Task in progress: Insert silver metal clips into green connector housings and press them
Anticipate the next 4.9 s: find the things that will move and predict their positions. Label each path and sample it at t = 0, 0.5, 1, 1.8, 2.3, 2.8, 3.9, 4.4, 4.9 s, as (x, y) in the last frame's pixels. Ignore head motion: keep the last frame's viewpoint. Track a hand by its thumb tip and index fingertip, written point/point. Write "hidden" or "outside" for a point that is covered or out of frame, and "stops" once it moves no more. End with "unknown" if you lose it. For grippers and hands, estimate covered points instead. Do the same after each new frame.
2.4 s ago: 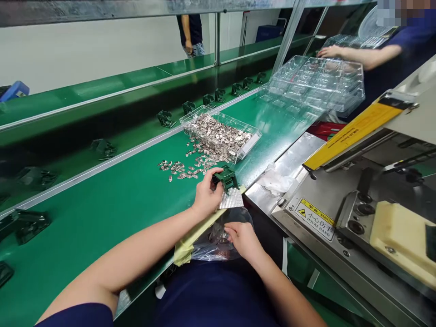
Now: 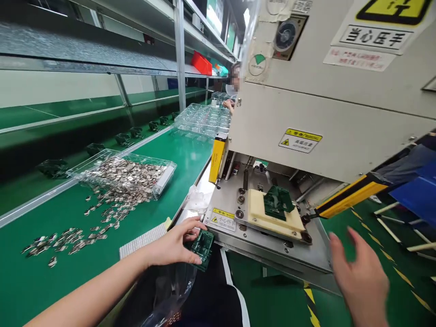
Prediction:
green connector housing: (202, 247) (205, 246) (24, 182) (48, 172) stops
green connector housing: hidden hidden hidden outside outside (83, 299) (93, 301) (92, 306) (145, 225)
silver metal clip: hidden hidden hidden hidden (41, 294) (60, 315) hidden hidden hidden
left hand: (202, 261)/(210, 231) (190, 269)/(206, 238) (19, 179)/outside outside outside (63, 326)/(49, 297) (60, 320)/(59, 299) (64, 325)/(60, 305) (127, 240)/(127, 224)

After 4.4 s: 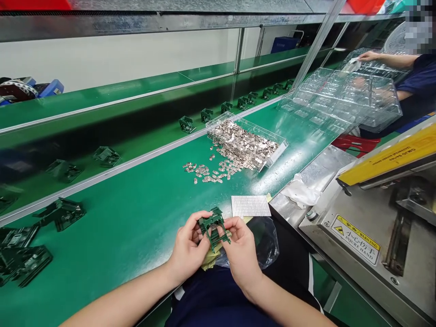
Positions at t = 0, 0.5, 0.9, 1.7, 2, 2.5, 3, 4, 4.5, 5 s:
green connector housing: hidden hidden hidden hidden outside outside outside (300, 233) (312, 234) (172, 125)
green connector housing: (215, 227) (249, 191) (253, 197) (255, 194) (249, 199) (265, 227) (349, 280) outside hidden hidden
left hand: (214, 232)/(211, 217) (247, 199)/(249, 186) (254, 206)/(253, 193) (254, 202)/(255, 188) (254, 204)/(248, 192) (264, 234)/(264, 218) (360, 286)/(374, 257) (318, 252)/(333, 234) (324, 253)/(328, 223) (177, 122)/(165, 119)
right hand: (214, 230)/(223, 229) (260, 226)/(258, 226) (250, 227)/(245, 237) (238, 234)/(241, 246) (265, 235)/(260, 232) (269, 229)/(272, 234) (372, 318)/(408, 275) unknown

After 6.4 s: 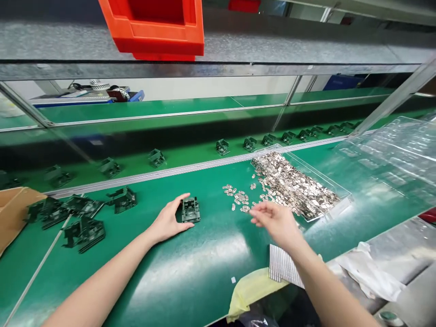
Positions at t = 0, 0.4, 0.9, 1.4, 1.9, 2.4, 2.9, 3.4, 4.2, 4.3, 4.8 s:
green connector housing: (190, 210) (245, 255) (256, 271) (256, 269) (256, 276) (294, 245) (295, 269) (304, 264) (329, 316) (331, 320) outside
silver metal clip: (251, 210) (249, 262) hidden hidden hidden hidden hidden hidden hidden hidden hidden
left hand: (194, 222)/(190, 195) (255, 276)/(246, 242) (254, 272)/(256, 257) (255, 271)/(252, 255) (255, 274)/(253, 259) (297, 256)/(290, 238) (293, 274)/(291, 256) (294, 267)/(300, 251) (321, 315)/(315, 290) (323, 321)/(320, 296) outside/(350, 325)
right hand: (249, 210)/(250, 212) (251, 262)/(250, 265) (259, 272)/(263, 276) (262, 278)/(259, 276) (256, 276)/(269, 278) (314, 307)/(303, 307) (288, 308)/(272, 325) (279, 301)/(273, 314) outside/(331, 324) outside outside

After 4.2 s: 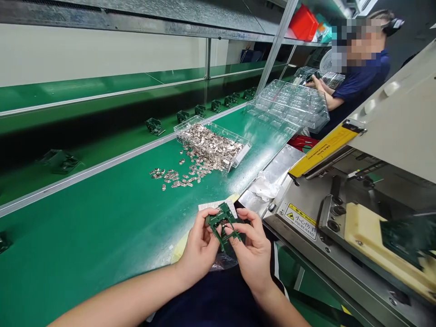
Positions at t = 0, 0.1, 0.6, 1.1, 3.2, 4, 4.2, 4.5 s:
green connector housing: (409, 243) (409, 243) (409, 243) (409, 243) (130, 127) (139, 128) stops
green connector housing: (225, 224) (226, 226) (244, 232) (298, 261) hidden hidden hidden hidden
sheet of small silver magnets: (217, 210) (217, 210) (217, 210) (217, 210) (217, 210) (222, 217) stops
left hand: (222, 227)/(219, 214) (223, 230)/(220, 216) (239, 240)/(236, 222) (284, 256)/(293, 239) (148, 135)/(133, 125) (208, 233)/(220, 227) stops
right hand: (229, 229)/(227, 228) (228, 231)/(227, 232) (244, 235)/(254, 228) (296, 282)/(310, 239) unknown

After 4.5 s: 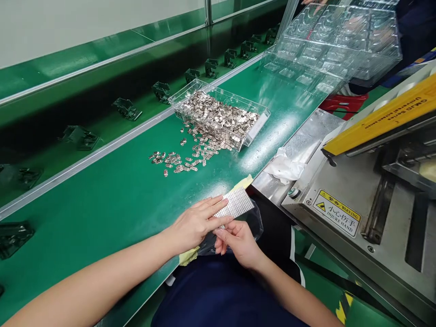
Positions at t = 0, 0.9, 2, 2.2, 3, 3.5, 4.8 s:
green connector housing: hidden hidden (107, 182) (112, 198) (197, 221) (214, 232) (226, 186)
silver metal clip: hidden hidden hidden (183, 149) (206, 225) hidden hidden
left hand: (216, 225)/(230, 218) (206, 212)/(219, 208) (113, 175)/(97, 167) (123, 205)/(82, 186) (201, 241)/(190, 209) (208, 242)/(208, 224) (231, 190)/(221, 177)
right hand: (214, 230)/(216, 244) (222, 212)/(224, 225) (191, 155)/(189, 160) (185, 151)/(183, 154) (211, 226)/(208, 224) (219, 236)/(224, 231) (221, 216)/(217, 230)

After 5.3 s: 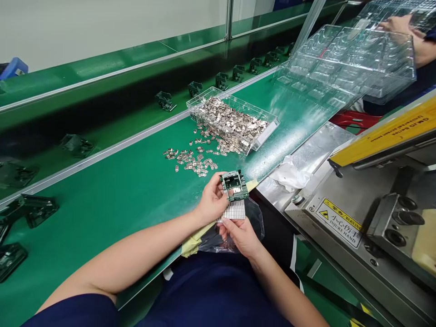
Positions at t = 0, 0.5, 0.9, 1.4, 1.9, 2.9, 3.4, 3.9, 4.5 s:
green connector housing: hidden hidden outside outside outside (295, 232) (301, 220) (140, 105) (138, 106)
green connector housing: (234, 185) (234, 185) (230, 190) (243, 213) (361, 293) outside hidden hidden hidden
left hand: (239, 192)/(231, 181) (238, 190)/(231, 177) (228, 195)/(225, 181) (239, 218)/(237, 202) (341, 282)/(366, 252) (306, 254)/(324, 227) (294, 232)/(303, 211) (143, 96)/(137, 91) (27, 192)/(18, 186)
right hand: (223, 219)/(218, 227) (222, 220)/(221, 228) (248, 220)/(242, 218) (242, 214)/(243, 218) (361, 325)/(415, 287) unknown

